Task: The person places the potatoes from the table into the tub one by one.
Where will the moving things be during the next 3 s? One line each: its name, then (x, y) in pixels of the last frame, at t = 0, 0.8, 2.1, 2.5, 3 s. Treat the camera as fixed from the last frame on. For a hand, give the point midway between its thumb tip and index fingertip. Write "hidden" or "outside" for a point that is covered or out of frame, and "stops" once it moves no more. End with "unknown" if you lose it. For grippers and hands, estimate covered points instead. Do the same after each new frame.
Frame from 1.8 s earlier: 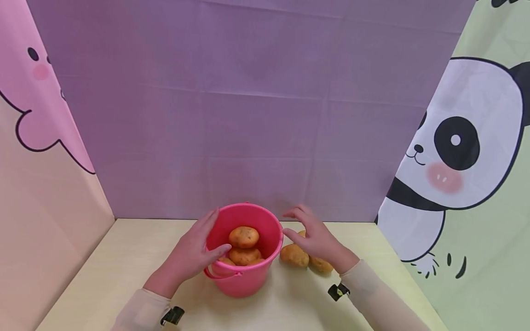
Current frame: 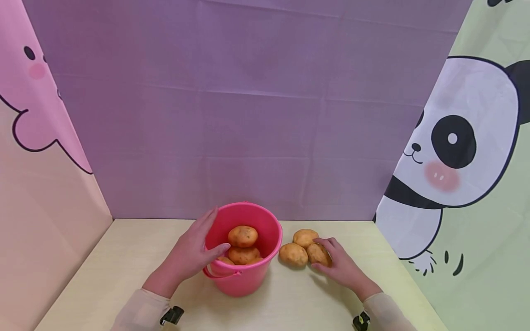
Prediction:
oblong yellow-brown potato: (319, 256) (319, 256) (292, 221) (281, 217) (259, 219)
right hand: (304, 250) (305, 250) (278, 219) (266, 216) (245, 216)

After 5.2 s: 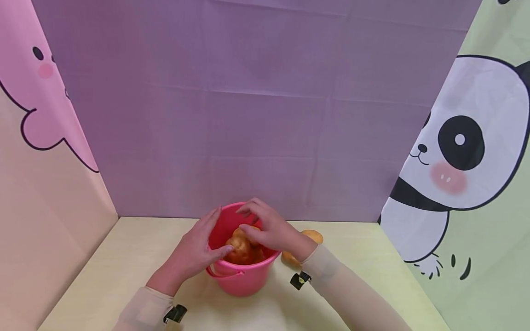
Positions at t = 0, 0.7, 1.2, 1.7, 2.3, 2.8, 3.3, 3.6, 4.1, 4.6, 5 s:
oval yellow-brown potato: (292, 258) (292, 258) (292, 258) (295, 254) (294, 255) (292, 257) (296, 244) (298, 232) (298, 220) (289, 213) (279, 216)
right hand: (234, 221) (281, 220) (281, 242) (282, 249) (281, 253) (280, 256) (284, 242) (287, 229) (287, 218) (278, 212) (268, 214)

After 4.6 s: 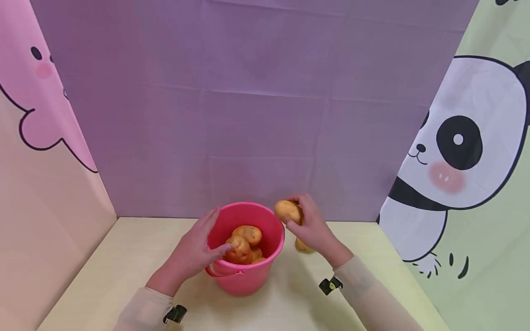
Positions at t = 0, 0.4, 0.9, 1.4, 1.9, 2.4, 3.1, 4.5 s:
oval yellow-brown potato: (288, 212) (278, 216) (267, 220) (263, 226) (259, 231) (264, 245) stops
right hand: (278, 212) (267, 214) (257, 220) (252, 224) (247, 228) (249, 228) (276, 215) (292, 236)

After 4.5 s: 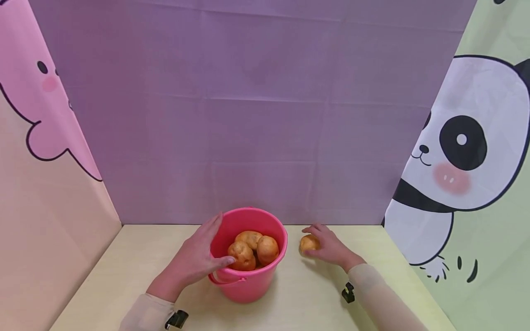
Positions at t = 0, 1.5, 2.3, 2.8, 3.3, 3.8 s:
rounded yellow potato: (311, 246) (306, 232) (295, 208) (279, 206) (263, 209) (248, 213)
right hand: (295, 240) (289, 229) (278, 204) (265, 199) (251, 203) (236, 207)

